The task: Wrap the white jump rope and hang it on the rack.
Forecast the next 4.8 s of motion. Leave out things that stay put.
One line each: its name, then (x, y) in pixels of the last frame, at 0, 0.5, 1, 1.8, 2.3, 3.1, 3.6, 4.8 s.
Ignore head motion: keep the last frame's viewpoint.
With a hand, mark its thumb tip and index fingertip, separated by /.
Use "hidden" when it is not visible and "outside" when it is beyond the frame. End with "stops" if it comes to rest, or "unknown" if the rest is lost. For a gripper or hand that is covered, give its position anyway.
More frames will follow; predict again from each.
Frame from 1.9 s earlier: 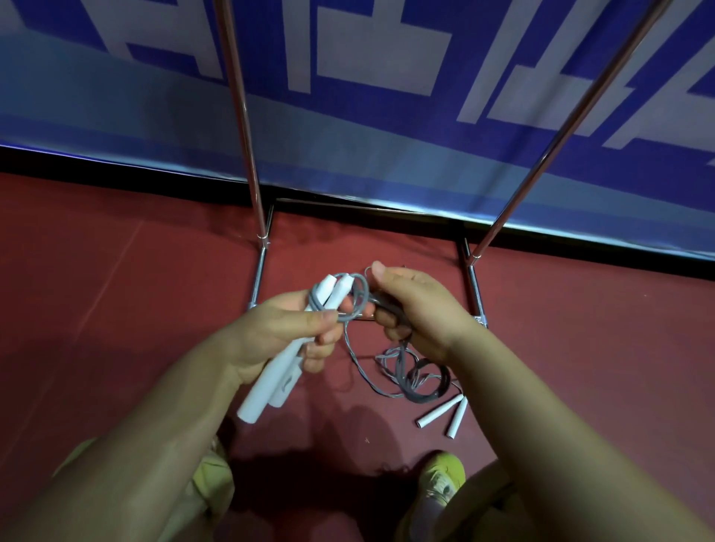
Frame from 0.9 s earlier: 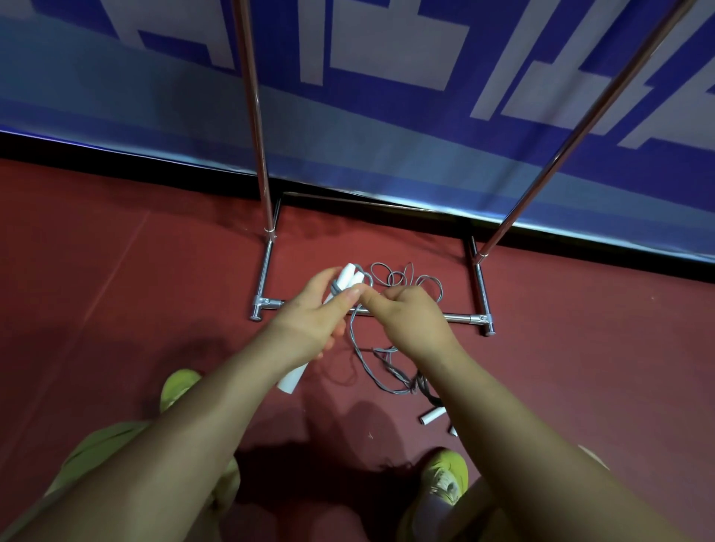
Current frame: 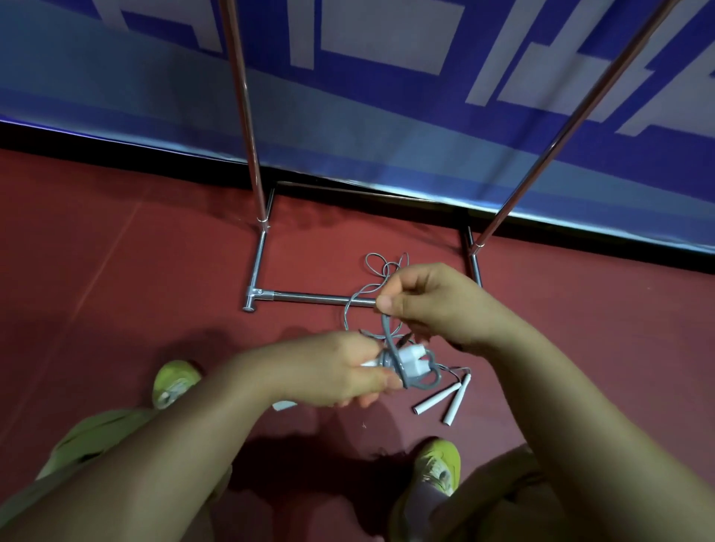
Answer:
white-handled jump rope with gray cord: (374, 367) (329, 297) (344, 290) (354, 291) (350, 292) (351, 283) (353, 286) (354, 277)
left hand: (400, 379)/(384, 392) (350, 272)/(348, 299) (368, 305)/(334, 321) (349, 286)/(364, 335) (352, 302)/(328, 321) (347, 277)/(360, 314) (331, 278)/(345, 322) (328, 263)/(370, 305)
right hand: (371, 307)/(383, 314) (357, 264)/(363, 308) (375, 250)/(369, 305) (370, 259)/(356, 292) (367, 277)/(371, 277) (374, 263)/(369, 243) (377, 262)/(389, 255) (378, 253)/(380, 229)

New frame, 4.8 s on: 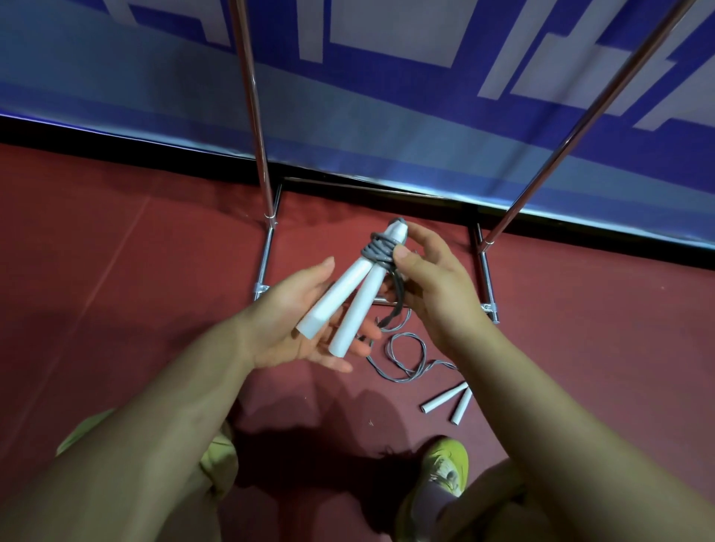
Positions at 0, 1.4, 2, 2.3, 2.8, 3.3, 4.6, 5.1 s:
white-handled jump rope with gray cord: (364, 276) (357, 287) (362, 278) (368, 293) (404, 331) (391, 302) stops
left hand: (338, 261)/(381, 305) (353, 313)/(324, 298) (350, 270)/(360, 322) (361, 290)/(342, 328) (406, 369)/(370, 347) (374, 289)/(397, 355) (393, 338)/(371, 326) (369, 301)/(392, 363)
right hand: (389, 251)/(391, 226) (370, 265)/(380, 310) (390, 252)/(376, 304) (396, 280)/(377, 333) (425, 314)/(415, 342) (415, 278)/(408, 312) (402, 294)/(396, 330) (407, 294)/(390, 318)

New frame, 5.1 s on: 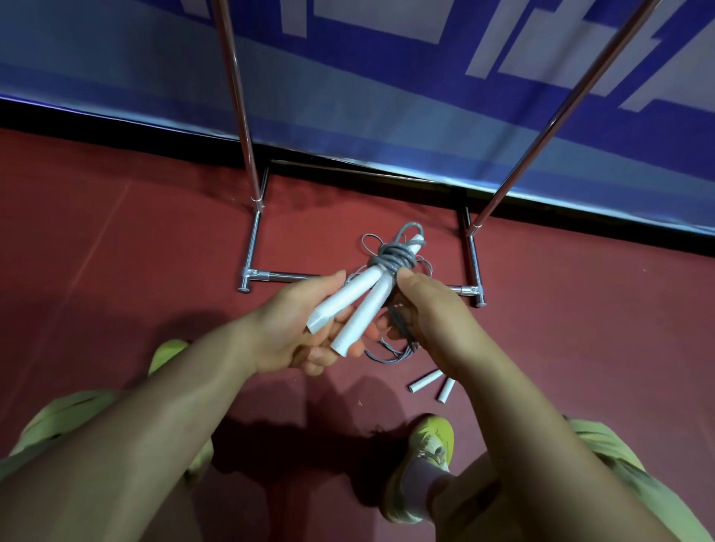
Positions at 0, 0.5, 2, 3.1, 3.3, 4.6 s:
left hand: (351, 276)/(375, 337) (355, 300)/(355, 330) (343, 269)/(380, 326) (352, 301)/(344, 289) (359, 324)/(340, 295) (358, 277)/(362, 327)
right hand: (389, 269)/(373, 294) (391, 288)/(385, 287) (376, 279)/(389, 263) (376, 278)/(399, 262) (372, 280)/(392, 274) (384, 272)/(393, 287)

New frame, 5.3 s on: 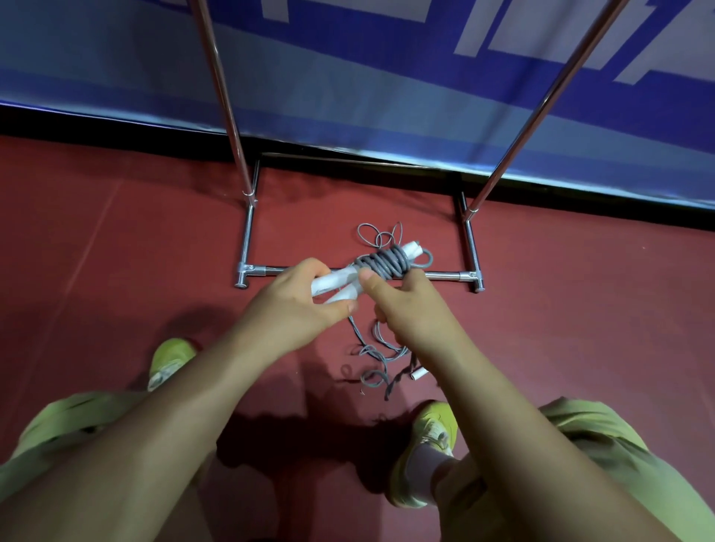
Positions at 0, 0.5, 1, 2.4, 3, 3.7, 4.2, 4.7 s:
left hand: (354, 298)/(330, 288) (342, 254)/(363, 299) (356, 265)/(362, 315) (331, 248)/(377, 319) (341, 260)/(362, 296) (363, 293)/(347, 297) (342, 254)/(380, 326) (339, 268)/(361, 313)
right hand: (362, 264)/(380, 284) (363, 265)/(364, 277) (368, 257)/(375, 291) (383, 253)/(388, 284) (374, 252)/(377, 310) (361, 259)/(358, 308) (381, 256)/(365, 297) (375, 262)/(378, 318)

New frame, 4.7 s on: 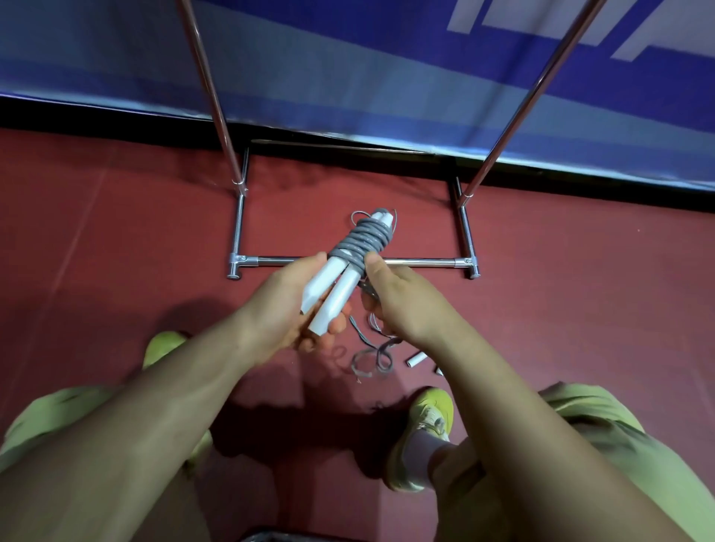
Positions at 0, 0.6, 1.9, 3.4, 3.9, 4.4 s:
white-handled jump rope with gray cord: (350, 257) (363, 249) (346, 246) (364, 243) (350, 247) (366, 261)
left hand: (329, 255)/(352, 301) (352, 284)/(350, 277) (324, 259)/(343, 297) (332, 236)/(359, 306) (325, 257)/(343, 302) (360, 285)/(328, 300)
right hand: (366, 249)/(370, 306) (357, 238)/(354, 278) (366, 246)/(364, 308) (369, 229)/(376, 282) (364, 244)/(373, 312) (356, 247)/(355, 304)

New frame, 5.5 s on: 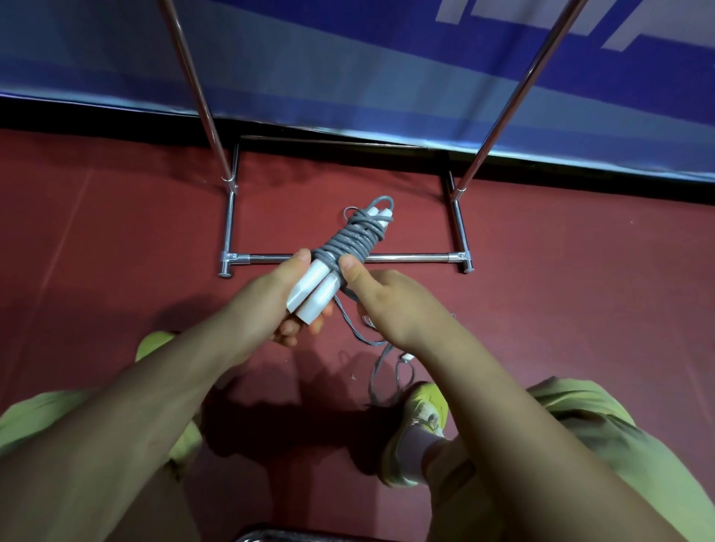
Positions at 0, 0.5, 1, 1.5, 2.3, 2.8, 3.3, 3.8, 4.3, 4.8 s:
white-handled jump rope with gray cord: (341, 254) (339, 253) (342, 252) (335, 256) (338, 252) (343, 260) (336, 243) (337, 255) (336, 264) (335, 274)
left hand: (310, 247)/(336, 306) (311, 256)/(318, 291) (333, 290)/(319, 282) (305, 241)/(322, 307) (314, 246)/(306, 295) (335, 285)/(309, 281) (292, 228)/(337, 300) (310, 240)/(328, 306) (322, 273)/(307, 305) (337, 315)/(310, 304)
right hand: (339, 251)/(360, 310) (345, 248)/(355, 309) (337, 259)/(342, 284) (335, 263)/(349, 299) (347, 274)/(354, 307) (341, 262)/(338, 283) (346, 251)/(349, 237) (344, 264)/(348, 262) (339, 271)/(348, 311) (339, 263)/(351, 300)

